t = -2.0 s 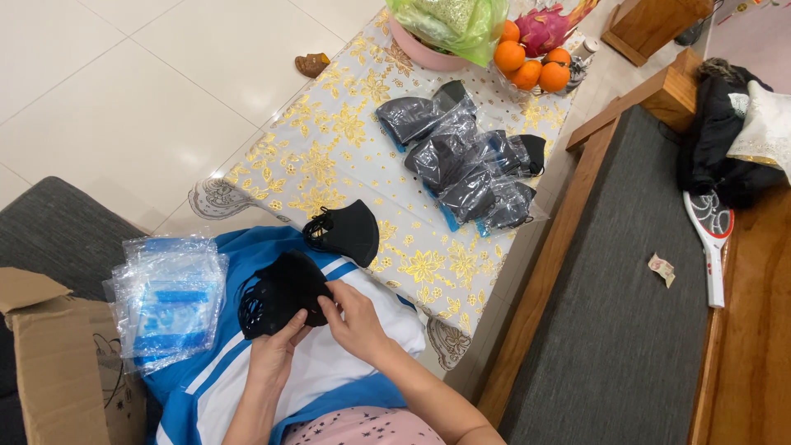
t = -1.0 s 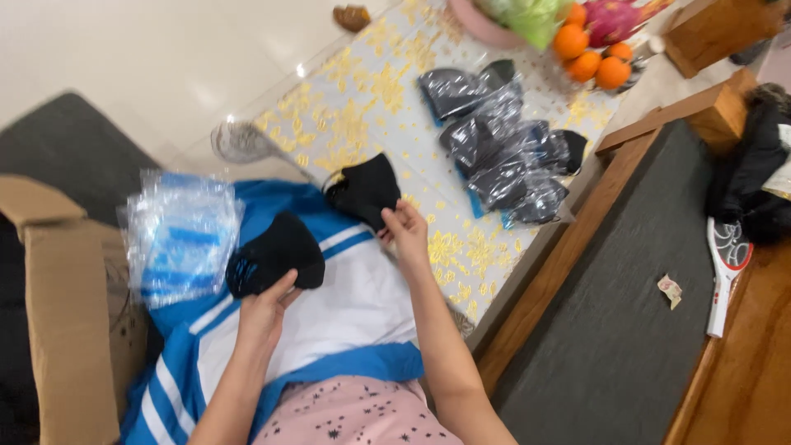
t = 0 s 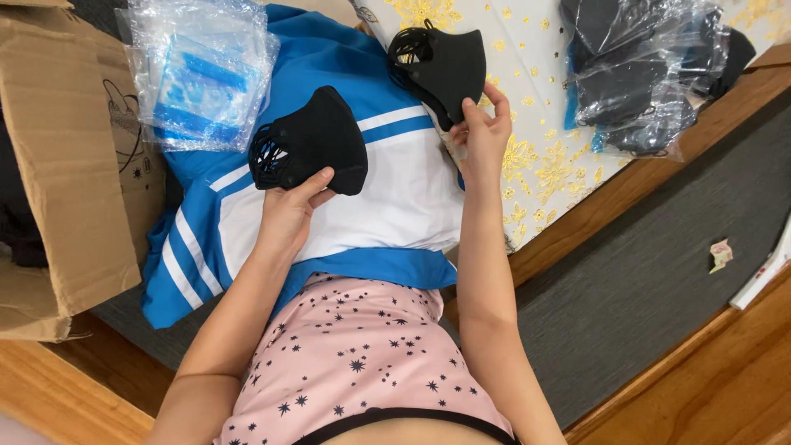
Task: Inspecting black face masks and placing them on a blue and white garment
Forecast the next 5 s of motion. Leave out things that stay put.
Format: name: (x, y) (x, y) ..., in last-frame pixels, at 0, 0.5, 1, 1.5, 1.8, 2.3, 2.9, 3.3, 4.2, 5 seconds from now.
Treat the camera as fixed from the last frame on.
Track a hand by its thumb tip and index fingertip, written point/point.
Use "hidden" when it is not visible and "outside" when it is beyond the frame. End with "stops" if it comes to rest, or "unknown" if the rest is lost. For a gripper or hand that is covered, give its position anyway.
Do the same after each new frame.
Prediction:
stack of black face masks: (311, 145) (305, 142) (327, 148) (320, 162) (308, 161) (294, 150) (282, 138) (286, 133) (278, 148) (256, 128)
black face mask: hidden hidden hidden hidden (309, 153) (362, 113) (438, 68) (439, 68) (438, 68) (451, 71)
left hand: (330, 173)/(320, 148) (331, 165)/(314, 146) (347, 167)/(335, 149) (347, 176)/(338, 160) (333, 168)/(324, 152) (318, 165)/(306, 149) (309, 150)/(294, 137) (315, 146)/(300, 134) (300, 156)/(288, 146) (270, 141)/(262, 122)
right hand: (468, 101)/(481, 86) (465, 108)/(490, 89) (399, 144)/(393, 126) (328, 130)/(321, 96) (332, 144)/(333, 135) (393, 130)/(397, 137) (459, 95)/(466, 93) (456, 97)/(476, 90) (455, 95)/(490, 77) (465, 91)/(490, 85)

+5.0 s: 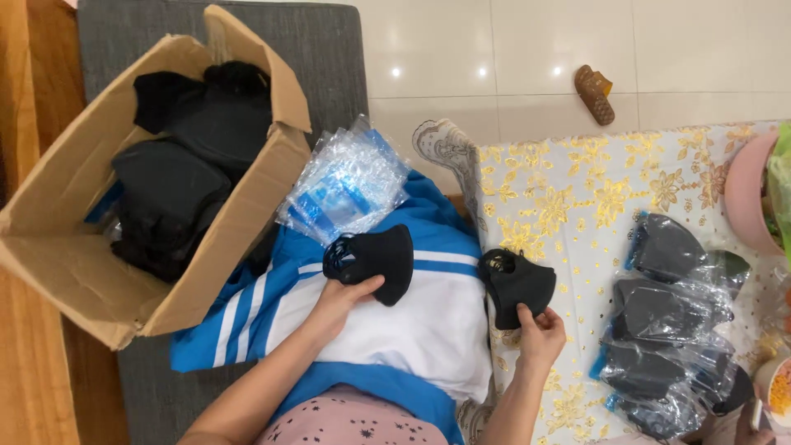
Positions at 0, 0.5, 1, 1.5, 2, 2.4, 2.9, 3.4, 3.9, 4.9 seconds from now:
stack of black face masks: (372, 261) (337, 283) (365, 290) (372, 320) (364, 305) (373, 292) (373, 288) (373, 289) (378, 289) (396, 297)
black face mask: (520, 286) (519, 268) (513, 274) (510, 294) (510, 294) (510, 294) hidden hidden hidden hidden
black face mask: hidden hidden hidden hidden (375, 324) (390, 322) (522, 267) (518, 265) (515, 265) (514, 294)
left hand: (381, 280)/(375, 255) (354, 298)/(343, 281) (380, 307)/(374, 289) (388, 326)/(381, 310) (383, 315)/(375, 298) (387, 314)/(380, 293) (387, 308)/(377, 286) (387, 309)/(376, 284) (392, 306)/(384, 284) (413, 305)/(405, 292)
right hand: (524, 305)/(543, 308) (527, 285)/(540, 280) (518, 289)/(551, 285) (402, 308)/(407, 284) (395, 326)/(397, 322) (423, 319)/(422, 315) (535, 291)/(540, 283) (535, 285)/(544, 276) (529, 285)/(545, 278) (427, 286)/(428, 266)

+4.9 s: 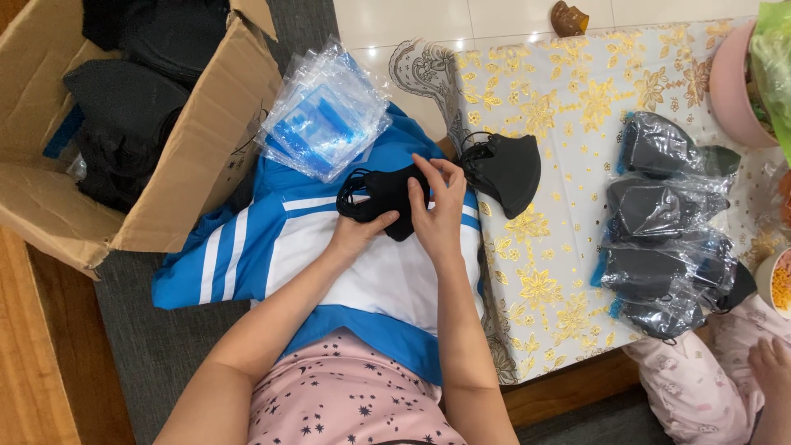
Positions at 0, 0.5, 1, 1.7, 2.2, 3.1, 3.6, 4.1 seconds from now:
stack of black face masks: (386, 199) (384, 198) (377, 188) (375, 185) (375, 184) (374, 183) (373, 185) (371, 190)
black face mask: hidden (392, 198) (385, 193) (507, 163) stops
left hand: (405, 211)/(395, 201) (404, 211)/(392, 204) (392, 205)/(383, 193) (389, 201)/(378, 182) (389, 201)/(378, 181) (387, 193)/(378, 180) (387, 198)/(377, 185) (392, 197)/(383, 188)
right hand: (416, 177)/(415, 154) (415, 183)/(410, 174) (406, 214)/(406, 207) (526, 189)/(529, 183) (523, 191)/(533, 182) (465, 187)/(463, 180) (401, 179)/(410, 151) (399, 178)/(398, 154)

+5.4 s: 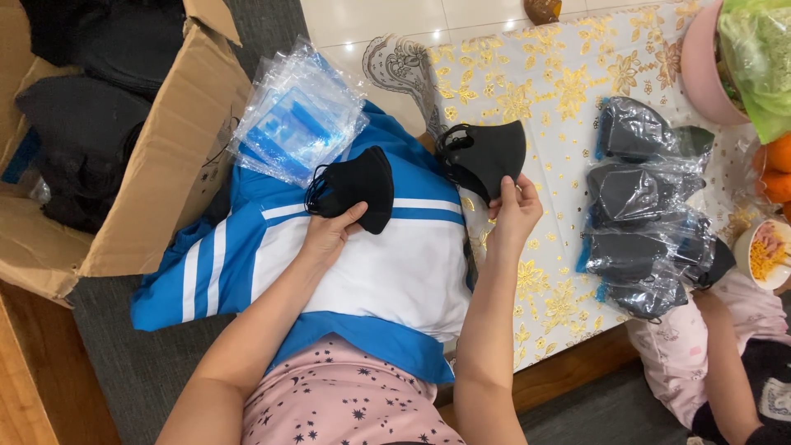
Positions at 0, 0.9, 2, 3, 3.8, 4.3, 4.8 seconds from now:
black face mask: hidden hidden hidden (361, 190) (355, 195) (465, 159) (485, 159)
right hand: (507, 180)/(509, 176) (507, 183)/(518, 174) (426, 197)/(423, 187) (376, 185)/(380, 160) (382, 210)/(380, 203) (469, 179)/(480, 179) (504, 178)/(512, 170)

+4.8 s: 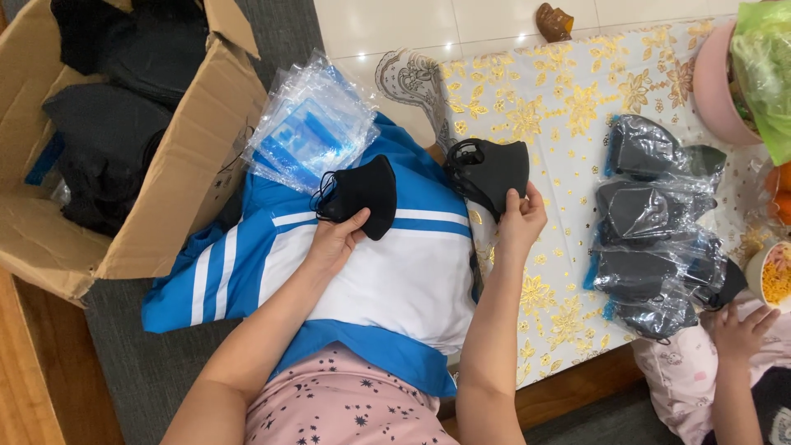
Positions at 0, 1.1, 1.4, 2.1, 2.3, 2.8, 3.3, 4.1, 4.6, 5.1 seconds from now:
black face mask: hidden hidden hidden (368, 202) (368, 203) (369, 199) (399, 200) (494, 175) (495, 173) (494, 179)
left hand: (370, 207)/(362, 190) (368, 202)/(361, 190) (375, 214)/(366, 194) (379, 220)/(371, 203) (378, 220)/(370, 206) (375, 212)/(366, 199) (376, 213)/(367, 198) (372, 211)/(363, 194) stops
right hand: (513, 192)/(522, 184) (416, 211)/(427, 189) (392, 217)/(408, 186) (391, 180)/(389, 157) (390, 180)/(387, 166) (392, 216)/(391, 210) (433, 208)/(432, 206) (513, 199)/(523, 187) (513, 201)/(531, 188) (396, 211)/(406, 188)

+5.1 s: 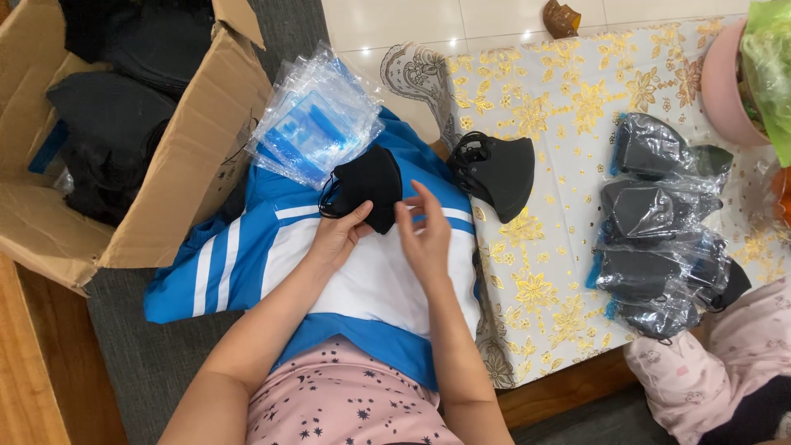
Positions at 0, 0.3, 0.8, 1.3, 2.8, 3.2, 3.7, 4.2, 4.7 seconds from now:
black face mask: hidden hidden (366, 190) (364, 193) (501, 168) (501, 169) (501, 170) stops
right hand: (399, 204)/(411, 181) (398, 208)/(409, 177) (387, 173)/(390, 145) (387, 185)/(391, 185) (515, 198)/(528, 189) (514, 200)/(528, 188) (516, 202)/(532, 190) (401, 182)/(400, 166) (385, 177)/(383, 159)

